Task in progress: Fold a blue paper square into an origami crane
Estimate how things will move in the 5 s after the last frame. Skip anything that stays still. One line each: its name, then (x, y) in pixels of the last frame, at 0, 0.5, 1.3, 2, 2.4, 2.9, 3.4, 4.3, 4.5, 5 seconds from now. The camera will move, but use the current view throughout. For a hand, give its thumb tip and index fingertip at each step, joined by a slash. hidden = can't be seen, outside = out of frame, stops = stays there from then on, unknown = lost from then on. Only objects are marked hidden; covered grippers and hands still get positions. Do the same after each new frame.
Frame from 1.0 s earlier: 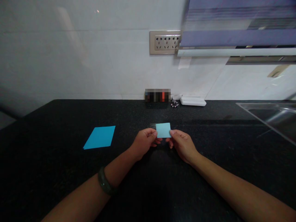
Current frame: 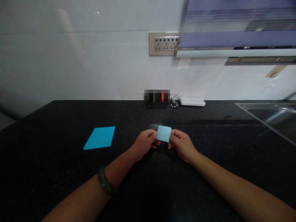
light blue folded paper: (164, 134) (165, 132) (165, 131) (162, 135) (163, 143) (161, 139) (160, 143) (158, 145) stops
left hand: (158, 133)/(160, 137) (160, 136)/(160, 130) (160, 137)/(160, 129) (156, 132)/(158, 130) (161, 142)/(161, 143) (159, 135)/(159, 136) stops
right hand: (168, 136)/(167, 137) (169, 134)/(171, 139) (170, 134)/(170, 139) (164, 140)/(164, 140) (166, 139)/(166, 136) (167, 139)/(166, 138) (169, 139)/(165, 136) (169, 142)/(162, 137) (170, 147)/(160, 140) (170, 151)/(160, 144)

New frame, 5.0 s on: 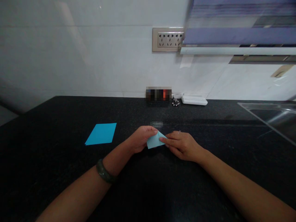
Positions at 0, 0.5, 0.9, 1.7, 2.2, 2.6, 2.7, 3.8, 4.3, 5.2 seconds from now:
light blue folded paper: (157, 140) (157, 140) (157, 141) (159, 140) (159, 140) (159, 140) (159, 140) (159, 141) (159, 144) (160, 146)
left hand: (159, 133)/(160, 134) (159, 134)/(159, 135) (159, 134)/(160, 134) (162, 134)/(162, 133) (161, 134)/(161, 136) (161, 133)/(161, 136) (161, 133)/(161, 136) (160, 132)/(161, 137) (164, 134)/(161, 139) (164, 135)/(162, 141)
right hand: (170, 147)/(160, 140) (170, 147)/(161, 142) (169, 147)/(161, 142) (166, 138)/(166, 144) (165, 139)/(167, 143) (166, 138)/(167, 143) (166, 138)/(168, 143) (165, 140)/(168, 145) stops

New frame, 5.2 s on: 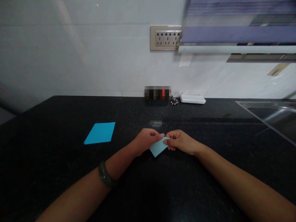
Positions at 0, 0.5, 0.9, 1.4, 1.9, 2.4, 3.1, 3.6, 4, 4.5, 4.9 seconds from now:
light blue folded paper: (159, 146) (158, 140) (159, 140) (160, 144) (159, 144) (160, 144) (160, 144) (160, 145) (160, 142) (158, 142) (159, 139)
left hand: (163, 134)/(161, 140) (161, 131)/(159, 135) (160, 130)/(159, 136) (164, 134)/(162, 138) (163, 135)/(161, 139) (163, 136)/(161, 139) (164, 136)/(162, 138) (165, 136)/(162, 139) (162, 133)/(160, 136) (163, 133)/(160, 136) (160, 130)/(157, 135)
right hand: (164, 142)/(167, 145) (164, 137)/(165, 137) (167, 131)/(169, 136) (167, 132)/(169, 138) (167, 131)/(168, 138) (167, 132)/(169, 139) (168, 130)/(170, 139) (170, 129)/(172, 140) (164, 136)/(168, 141) (162, 138)/(168, 145) (164, 136)/(169, 142)

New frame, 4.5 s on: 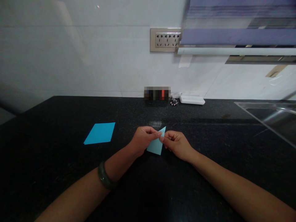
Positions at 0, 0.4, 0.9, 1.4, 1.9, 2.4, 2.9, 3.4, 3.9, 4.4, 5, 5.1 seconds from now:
light blue folded paper: (157, 143) (158, 140) (160, 136) (160, 137) (161, 144) (160, 140) (161, 143) (163, 136) (162, 133) (163, 135) (160, 138) (158, 138)
left hand: (162, 134)/(159, 137) (159, 131)/(156, 136) (157, 130)/(158, 133) (157, 130)/(158, 132) (162, 137)/(161, 141) (159, 135)/(159, 138) (161, 138)/(160, 140) (159, 132)/(160, 134) (160, 132)/(160, 135) (160, 133)/(161, 132) (158, 131)/(160, 134) (158, 131)/(160, 134)
right hand: (161, 138)/(167, 145) (163, 136)/(168, 143) (166, 132)/(169, 139) (165, 133)/(169, 140) (165, 136)/(163, 137) (175, 130)/(173, 131) (168, 135)/(168, 139) (167, 134)/(165, 133) (167, 146)/(161, 140) (169, 131)/(168, 130) (170, 136)/(164, 131) (171, 139)/(163, 133)

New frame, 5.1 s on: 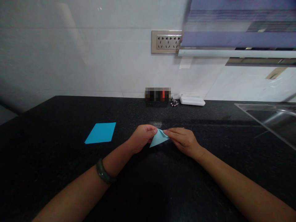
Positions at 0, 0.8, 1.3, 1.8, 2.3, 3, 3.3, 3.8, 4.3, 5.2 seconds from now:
right hand: (171, 138)/(164, 133) (169, 141)/(161, 136) (168, 142)/(160, 137) (168, 142)/(160, 137) (167, 142)/(160, 138) (168, 133)/(164, 129) (164, 135)/(165, 142) (165, 136)/(166, 141) (163, 140)/(167, 145) (163, 141)/(167, 145)

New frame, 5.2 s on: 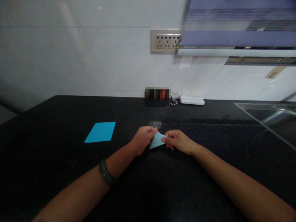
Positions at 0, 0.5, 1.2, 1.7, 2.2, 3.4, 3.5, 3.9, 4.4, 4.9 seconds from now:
light blue folded paper: (158, 140) (158, 141) (158, 140) (160, 143) (156, 134) (160, 135) (161, 137) (161, 139) (165, 142) (170, 134)
left hand: (158, 129)/(159, 134) (159, 131)/(158, 136) (160, 129)/(160, 137) (161, 135)/(160, 137) (156, 127)/(154, 130) (160, 130)/(159, 132) (161, 132)/(160, 134) (163, 134)/(162, 138) (163, 136)/(162, 141) (161, 134)/(161, 139)
right hand: (162, 140)/(166, 144) (162, 139)/(167, 144) (162, 140)/(167, 144) (163, 137)/(163, 141) (170, 133)/(169, 137) (164, 134)/(164, 136) (165, 133)/(164, 134) (164, 136)/(164, 141) (165, 133)/(165, 137) (174, 124)/(174, 127)

